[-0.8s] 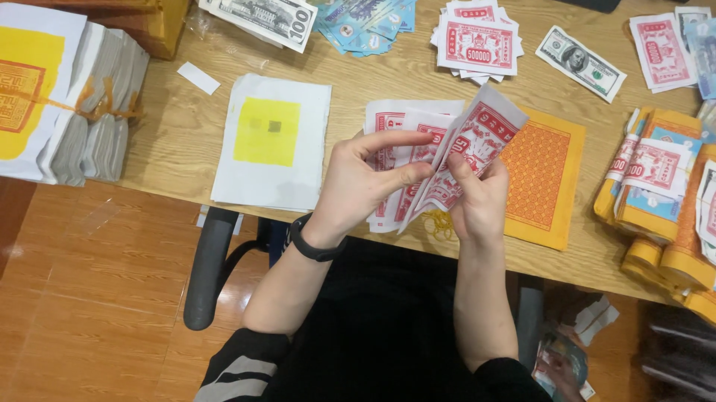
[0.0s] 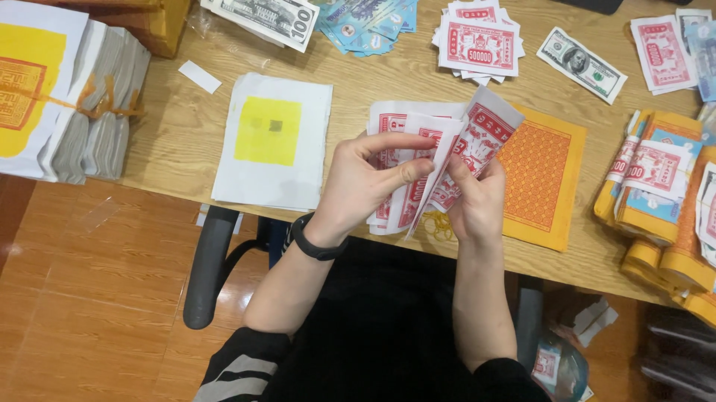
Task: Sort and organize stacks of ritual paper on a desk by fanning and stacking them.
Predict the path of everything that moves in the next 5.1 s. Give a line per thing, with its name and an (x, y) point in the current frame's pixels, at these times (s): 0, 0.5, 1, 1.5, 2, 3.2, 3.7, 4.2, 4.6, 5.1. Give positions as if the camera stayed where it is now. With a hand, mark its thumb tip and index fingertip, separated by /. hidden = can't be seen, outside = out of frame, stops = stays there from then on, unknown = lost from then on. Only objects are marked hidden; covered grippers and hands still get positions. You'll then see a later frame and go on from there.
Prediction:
bunch of red and white ritual notes: (420, 165) (400, 142) (390, 130) (328, 110) (351, 126) (341, 111) (335, 103) (355, 109) (360, 115) (366, 115)
red and white 500000 ritual note: (472, 151) (457, 144) (420, 165) (404, 175) (409, 172) stops
red and white 500000 ritual note: hidden hidden hidden (376, 149) (375, 169) stops
left hand: (439, 170)/(431, 142) (404, 134)/(404, 122) (377, 125)/(397, 112) (310, 110)/(326, 91) (331, 114)/(352, 114) (324, 114)/(336, 100) (318, 107)/(328, 94) (333, 116)/(343, 101) (345, 114)/(355, 101) (346, 115)/(358, 103)
right hand: (449, 154)/(456, 134) (441, 150)/(456, 136) (425, 148)/(433, 136) (408, 154)/(429, 122) (396, 140)/(405, 119) (370, 234)/(367, 202) (397, 292)/(381, 259) outside outside outside

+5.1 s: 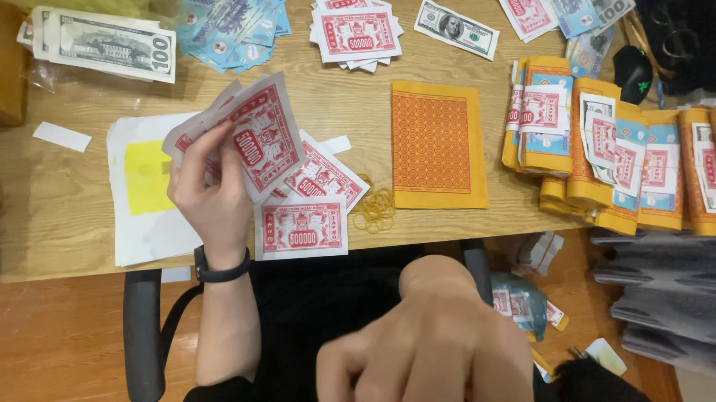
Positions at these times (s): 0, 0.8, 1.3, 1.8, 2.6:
bunch of red and white ritual notes: (243, 136) (295, 146) (301, 129) (337, 68) (368, 10)
left hand: (222, 142)/(228, 127) (226, 142)/(154, 95) (225, 137)/(217, 109) (317, 78)/(312, 47) (254, 63)/(247, 40)
right hand: outside (323, 147)/(322, 144) (330, 137)/(327, 128) (347, 83)/(347, 68) (381, 35)/(380, 40)

